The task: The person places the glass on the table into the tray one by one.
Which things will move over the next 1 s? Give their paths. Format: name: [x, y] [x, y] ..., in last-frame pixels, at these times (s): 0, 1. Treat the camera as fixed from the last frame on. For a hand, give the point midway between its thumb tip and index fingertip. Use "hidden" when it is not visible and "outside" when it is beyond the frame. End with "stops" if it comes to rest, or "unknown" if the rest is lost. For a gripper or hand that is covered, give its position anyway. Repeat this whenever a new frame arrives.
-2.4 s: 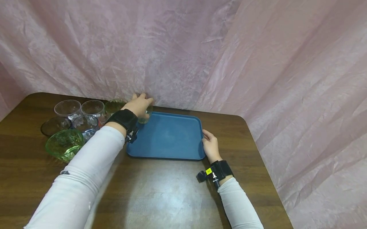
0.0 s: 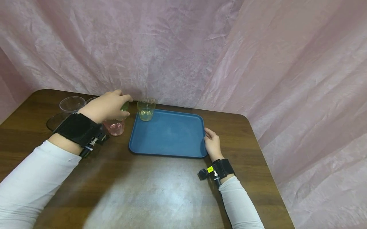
left hand: [130, 109] [121, 121]

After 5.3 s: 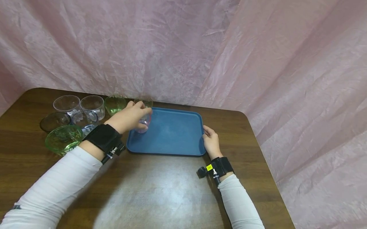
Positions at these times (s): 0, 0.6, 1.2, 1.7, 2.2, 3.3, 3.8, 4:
left hand: [149, 122] [149, 120] [150, 120] [149, 120] [149, 120] [149, 120] [140, 107] [132, 101]

